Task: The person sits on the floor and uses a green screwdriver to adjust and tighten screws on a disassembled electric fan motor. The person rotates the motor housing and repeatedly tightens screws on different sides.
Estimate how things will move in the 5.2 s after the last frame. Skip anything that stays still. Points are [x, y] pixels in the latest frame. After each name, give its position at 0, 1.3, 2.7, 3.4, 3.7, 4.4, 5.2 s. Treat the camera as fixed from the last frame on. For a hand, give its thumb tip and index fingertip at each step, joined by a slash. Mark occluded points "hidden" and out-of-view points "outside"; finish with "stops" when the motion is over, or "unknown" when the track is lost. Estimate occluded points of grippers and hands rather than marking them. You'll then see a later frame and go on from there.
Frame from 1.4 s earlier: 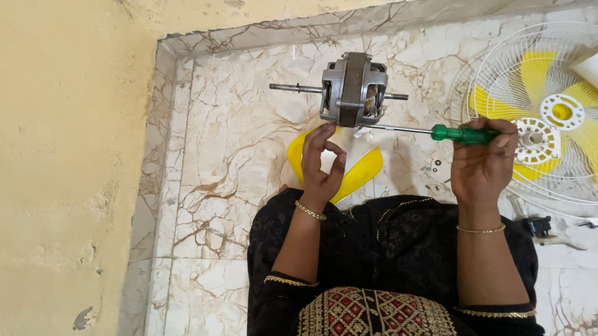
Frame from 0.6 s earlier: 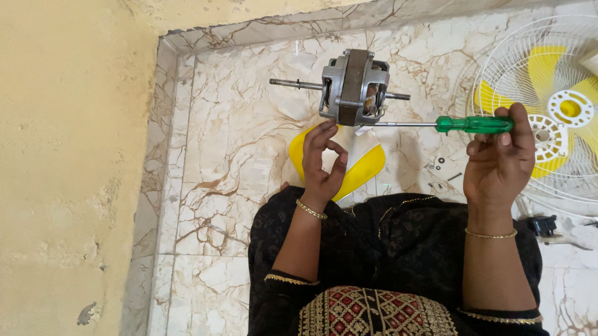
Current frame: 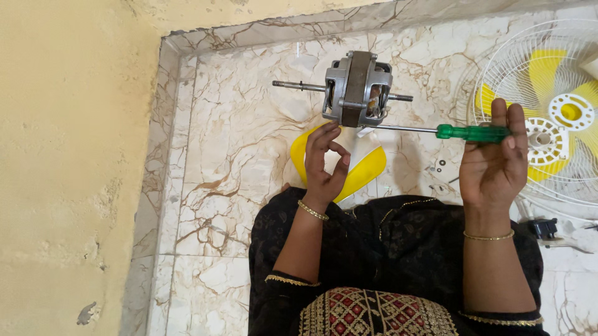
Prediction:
green-handled screwdriver: [443, 132] [441, 136] [437, 142] [439, 139] [440, 137] [449, 137] [333, 166]
left hand: [347, 154]/[338, 131] [345, 157]/[335, 131] [348, 158]/[332, 128] [347, 163]/[322, 129] [346, 163]/[325, 130] [362, 154]/[348, 128] [322, 154]/[325, 126]
right hand: [508, 140]/[513, 112] [512, 150]/[480, 139] [523, 139]/[510, 134] [512, 149]/[520, 131] [530, 144]/[500, 129] [486, 140]/[497, 130] [370, 135]/[369, 133]

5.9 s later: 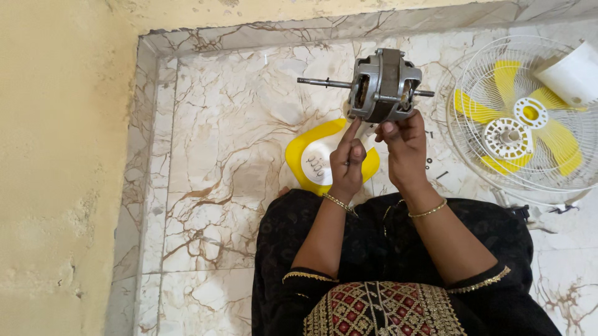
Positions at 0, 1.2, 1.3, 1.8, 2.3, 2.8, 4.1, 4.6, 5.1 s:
left hand: [359, 148]/[357, 121] [361, 145]/[357, 119] [362, 145]/[358, 118] [362, 147]/[359, 121] [389, 169]/[399, 163] outside [358, 149]/[354, 122] [362, 149]/[356, 119] [362, 148]/[356, 118]

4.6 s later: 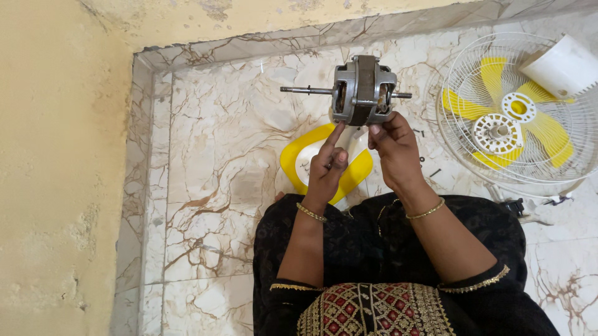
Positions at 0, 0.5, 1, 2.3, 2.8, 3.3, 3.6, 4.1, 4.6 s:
green-handled screwdriver: hidden hidden hidden [341, 176] [345, 176] [348, 174] [349, 173] [347, 185] [384, 158]
metal fan motor: [363, 91] [364, 90] [366, 89] [372, 91] [386, 87] stops
long metal bolt: hidden hidden [373, 121] [461, 114] [435, 179] [432, 179] [431, 178] [443, 172] [443, 172]
left hand: [346, 154]/[340, 125] [346, 154]/[341, 124] [348, 154]/[342, 124] [343, 153]/[337, 129] [335, 150]/[340, 138] [336, 149]/[342, 140] [335, 149]/[344, 142] [320, 150]/[334, 169] [327, 162]/[300, 147]
right hand: [373, 126]/[376, 122] [374, 126]/[377, 121] [381, 126]/[388, 114] [472, 114]/[483, 113] [438, 179]/[447, 179] [433, 182]/[440, 185] [432, 179]/[440, 183] [366, 196]/[358, 187] [403, 171]/[391, 157]

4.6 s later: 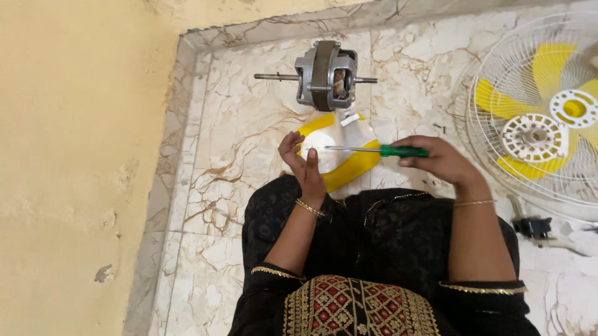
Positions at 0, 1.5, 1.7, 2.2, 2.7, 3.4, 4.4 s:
green-handled screwdriver: [386, 150] [396, 144] [393, 145] [386, 148] [375, 146] [420, 116] [432, 100]
left hand: [314, 147]/[292, 129] [323, 109]/[327, 73] [324, 110]/[327, 74] [323, 112]/[330, 73] [330, 53]/[326, 50] [368, 67]/[368, 62] [354, 36]/[365, 38]
right hand: [403, 166]/[395, 150] [397, 169]/[415, 153] [394, 169]/[412, 154] [382, 179]/[398, 166] [379, 178]/[368, 169] [419, 139]/[436, 145] [459, 133]/[468, 138]

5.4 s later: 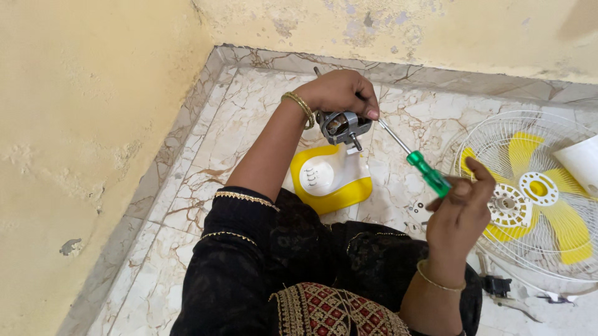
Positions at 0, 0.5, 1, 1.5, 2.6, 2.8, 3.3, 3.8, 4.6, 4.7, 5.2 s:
green-handled screwdriver: [415, 159] [402, 159] [407, 155] [409, 150] [408, 149] [408, 153] [407, 149] [410, 150] [413, 162] [394, 166] [375, 181]
left hand: [373, 119]/[373, 114] [384, 92]/[377, 109] [375, 97]/[372, 101] [379, 100]/[373, 100] [385, 103]/[370, 104] [387, 99]/[368, 103] [384, 73]/[379, 94] [381, 65]/[384, 85] [382, 70]/[384, 90] [380, 69]/[383, 91] [378, 70]/[380, 94]
right hand: [459, 178]/[464, 163] [402, 189]/[409, 193] [436, 175]/[463, 161] [420, 181]/[443, 168] [416, 186]/[434, 173] [433, 181]/[436, 174] [431, 174]/[454, 165] [434, 173]/[458, 165] [419, 168]/[425, 161] [402, 174]/[404, 168] [378, 177]/[384, 175]

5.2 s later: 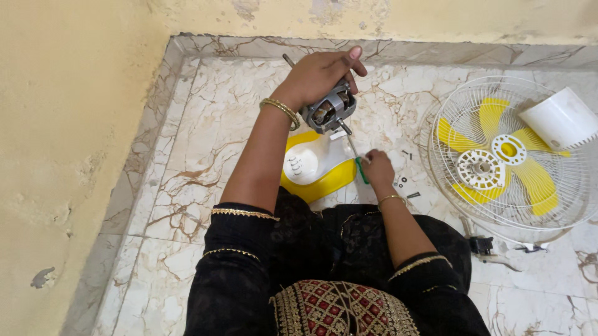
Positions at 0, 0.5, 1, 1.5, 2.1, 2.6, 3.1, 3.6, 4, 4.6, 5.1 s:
left hand: [359, 51]/[361, 76] [361, 55]/[371, 42] [362, 57]/[372, 45] [364, 58]/[372, 49] [364, 57]/[372, 52] [364, 58]/[370, 55] [363, 59]/[370, 56] [363, 59]/[368, 60] [361, 58]/[367, 59] [360, 60]/[365, 61] [359, 59]/[367, 51]
right hand: [362, 157]/[367, 155] [352, 88]/[358, 96] [355, 95]/[363, 92] [354, 92]/[363, 92] [354, 90]/[361, 93] [353, 97]/[361, 93] [356, 90]/[362, 98] [352, 92]/[358, 95] [355, 91]/[360, 98] [349, 98]/[356, 95] [352, 96]/[357, 93]

